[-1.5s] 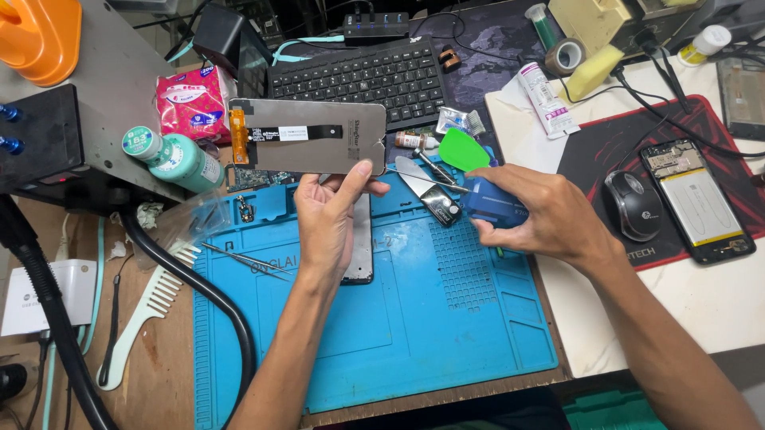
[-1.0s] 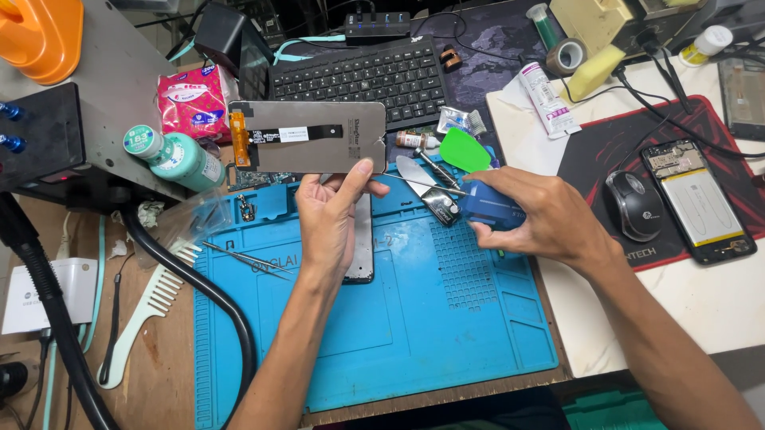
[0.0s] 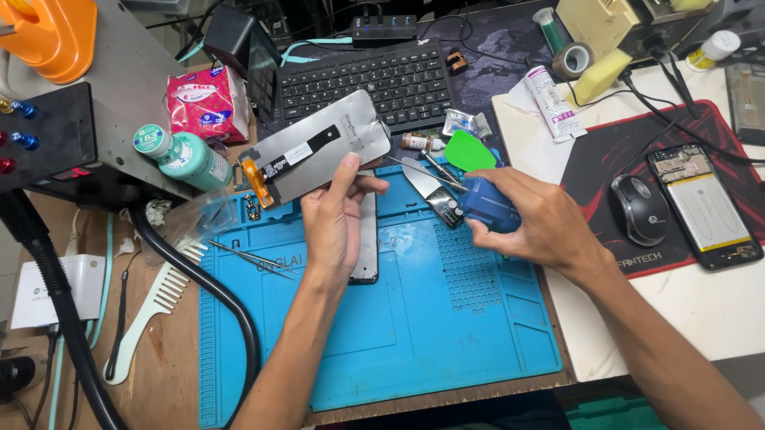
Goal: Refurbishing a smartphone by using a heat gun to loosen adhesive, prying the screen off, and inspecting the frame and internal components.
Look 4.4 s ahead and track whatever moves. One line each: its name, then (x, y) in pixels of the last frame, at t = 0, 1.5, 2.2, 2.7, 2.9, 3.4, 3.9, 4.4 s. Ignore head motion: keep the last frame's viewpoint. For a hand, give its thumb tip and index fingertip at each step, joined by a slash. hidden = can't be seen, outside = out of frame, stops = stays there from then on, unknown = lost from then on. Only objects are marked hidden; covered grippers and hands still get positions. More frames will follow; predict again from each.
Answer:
phone screen panel with orange flex cable: (316, 149) (394, 177) (410, 268) (392, 255) (392, 248) (377, 239) (376, 230) (376, 223)
blue rotary glue-removal tool: (489, 205) (509, 215) (501, 236) (518, 204) (513, 199) (501, 212) stops
left hand: (354, 160)/(360, 156) (438, 209)/(436, 188) (427, 199)/(443, 200) (411, 194)/(403, 196) (399, 189)/(391, 191) (387, 176)/(375, 185) (385, 176)/(371, 184) (382, 174)/(368, 181)
right hand: (467, 225)/(468, 178) (515, 213)/(468, 175) (499, 247)/(457, 220) (503, 214)/(482, 172) (495, 221)/(486, 172) (479, 235)/(475, 185) stops

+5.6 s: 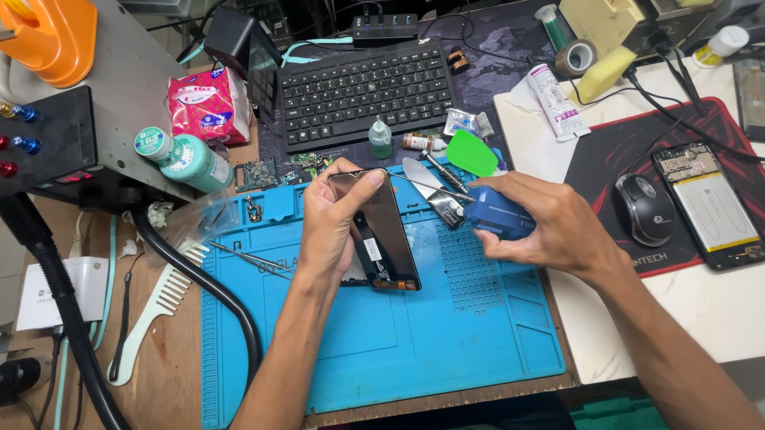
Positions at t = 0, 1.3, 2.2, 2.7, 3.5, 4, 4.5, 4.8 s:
phone screen panel with orange flex cable: (378, 232) (418, 261) (447, 180) (378, 155) (296, 131) (315, 139) (314, 137) (311, 134)
blue rotary glue-removal tool: (498, 214) (493, 238) (536, 193) (476, 248) (502, 200) (497, 206) stops
left hand: (385, 173)/(367, 183) (429, 212)/(427, 197) (345, 158)/(427, 169) (415, 181)/(412, 158) (357, 157)/(347, 147) (365, 165)/(356, 150) stops
right hand: (476, 234)/(471, 186) (482, 252)/(453, 218) (551, 146)/(498, 137) (468, 242)/(426, 214) (478, 223)/(473, 173) (470, 224)/(471, 176) stops

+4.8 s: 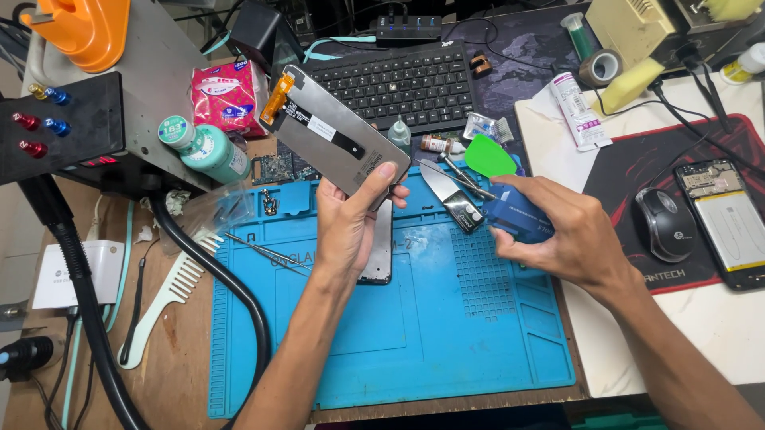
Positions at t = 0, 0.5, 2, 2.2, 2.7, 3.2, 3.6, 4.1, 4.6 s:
blue rotary glue-removal tool: (516, 214) (513, 218) (513, 218) (515, 217) (510, 221) stops
right hand: (488, 231)/(492, 183) (485, 236)/(486, 187) (493, 236)/(489, 189) (494, 233)/(491, 187) (488, 240)/(485, 191) (486, 242)/(483, 192) (488, 240)/(485, 192) (477, 245)/(477, 196) (477, 244)/(478, 194)

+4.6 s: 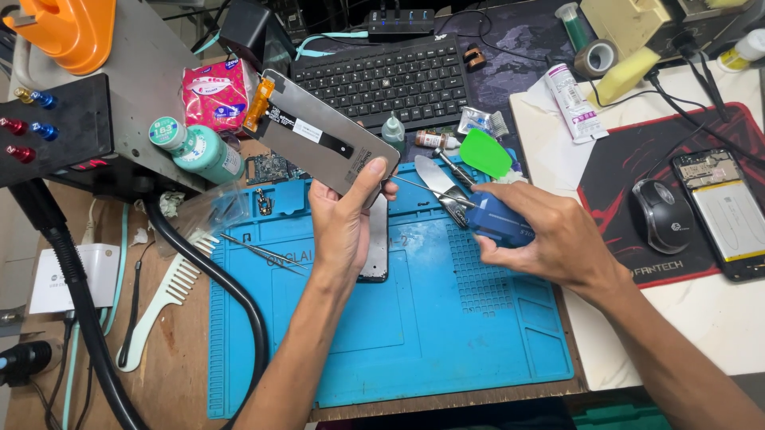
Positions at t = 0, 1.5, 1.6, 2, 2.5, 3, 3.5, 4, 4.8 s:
phone screen panel with orange flex cable: (322, 135) (326, 137) (327, 135) (340, 131) (358, 128) (361, 130) stops
blue rotary glue-removal tool: (500, 221) (497, 223) (496, 223) (502, 214) (509, 215) (513, 221) stops
left hand: (385, 161)/(372, 149) (381, 164)/(360, 142) (383, 164)/(360, 141) (396, 172)/(371, 144) (376, 175)/(374, 158) (388, 183)/(378, 165) (392, 189)/(379, 164) stops
right hand: (472, 240)/(472, 190) (471, 241)/(470, 192) (470, 243)/(469, 193) (474, 231)/(476, 182) (485, 231)/(485, 187) (488, 241)/(482, 192) (495, 244)/(483, 194) (499, 245)/(488, 194) (501, 242)/(492, 193)

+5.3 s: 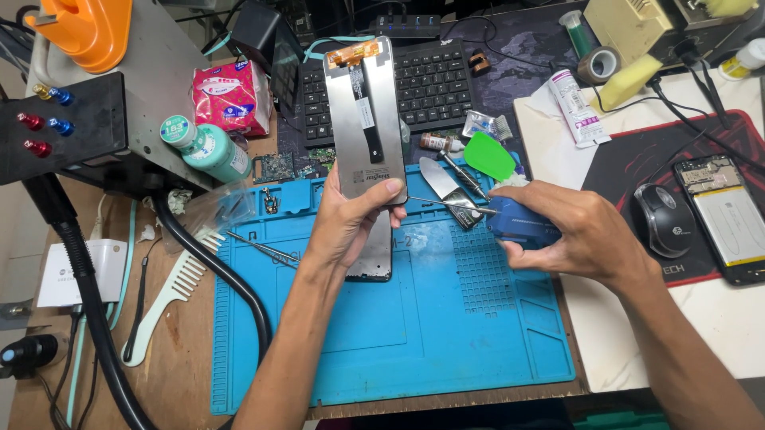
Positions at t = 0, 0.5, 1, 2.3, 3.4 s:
phone screen panel with orange flex cable: (366, 122) (365, 121) (364, 122) (385, 132) (361, 114)
right hand: (507, 241)/(495, 195) (506, 241)/(495, 194) (504, 243)/(494, 198) (505, 235)/(500, 187) (506, 228)/(504, 180)

